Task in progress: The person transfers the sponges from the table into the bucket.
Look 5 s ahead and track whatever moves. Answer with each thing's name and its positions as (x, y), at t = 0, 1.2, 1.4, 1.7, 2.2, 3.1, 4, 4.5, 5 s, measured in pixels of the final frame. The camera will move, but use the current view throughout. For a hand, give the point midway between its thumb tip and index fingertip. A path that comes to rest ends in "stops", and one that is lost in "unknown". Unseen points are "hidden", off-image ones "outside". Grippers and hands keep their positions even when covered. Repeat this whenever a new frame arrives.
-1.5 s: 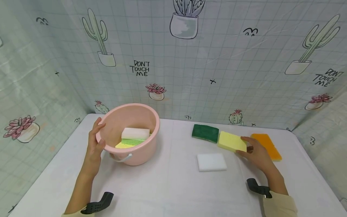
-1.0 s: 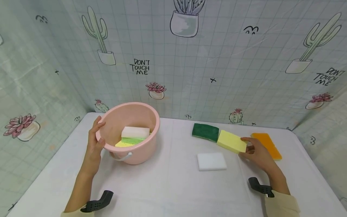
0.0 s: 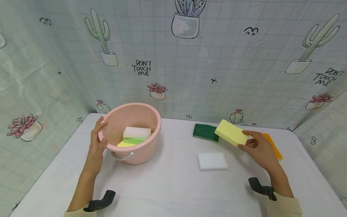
thick yellow sponge: (232, 133) (191, 118) (183, 116) (167, 114) (140, 121) (127, 133) (128, 135) (128, 139) (127, 139)
right hand: (240, 139) (202, 125) (194, 123) (178, 121) (152, 125) (136, 132) (134, 133) (139, 135) (140, 138)

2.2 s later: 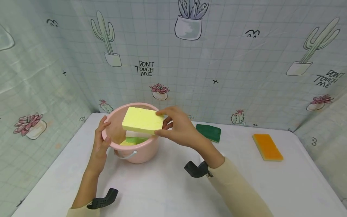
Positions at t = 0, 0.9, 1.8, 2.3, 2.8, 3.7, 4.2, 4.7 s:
thick yellow sponge: (143, 121) (130, 132) (130, 135) (130, 138) (130, 139) (134, 137) stops
right hand: (155, 124) (139, 131) (137, 132) (142, 135) (142, 138) (156, 121) (188, 129) (229, 136)

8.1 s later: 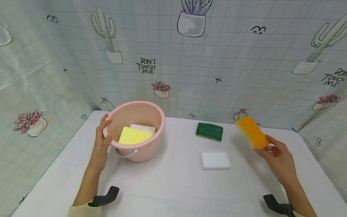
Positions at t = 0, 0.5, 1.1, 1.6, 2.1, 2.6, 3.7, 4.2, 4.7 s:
orange sponge: (252, 133) (217, 126) (181, 121) (152, 121) (138, 126) (135, 129) (132, 134) stops
right hand: (261, 142) (228, 134) (193, 128) (164, 125) (148, 125) (143, 125) (139, 130) (150, 124) (203, 129)

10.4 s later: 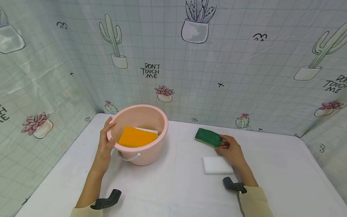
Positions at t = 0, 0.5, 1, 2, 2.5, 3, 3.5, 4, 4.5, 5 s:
dark green scouring sponge: (209, 137) (209, 138) (208, 130) (192, 123) (169, 122) (148, 125) (136, 131) (133, 132) (134, 133) (134, 137)
right hand: (217, 142) (218, 141) (218, 135) (204, 130) (181, 127) (160, 128) (146, 131) (142, 132) stops

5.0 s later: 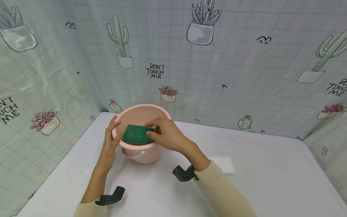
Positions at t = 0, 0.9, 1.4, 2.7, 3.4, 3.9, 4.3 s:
right hand: (145, 130) (177, 132) (197, 138) (225, 162) (228, 163) stops

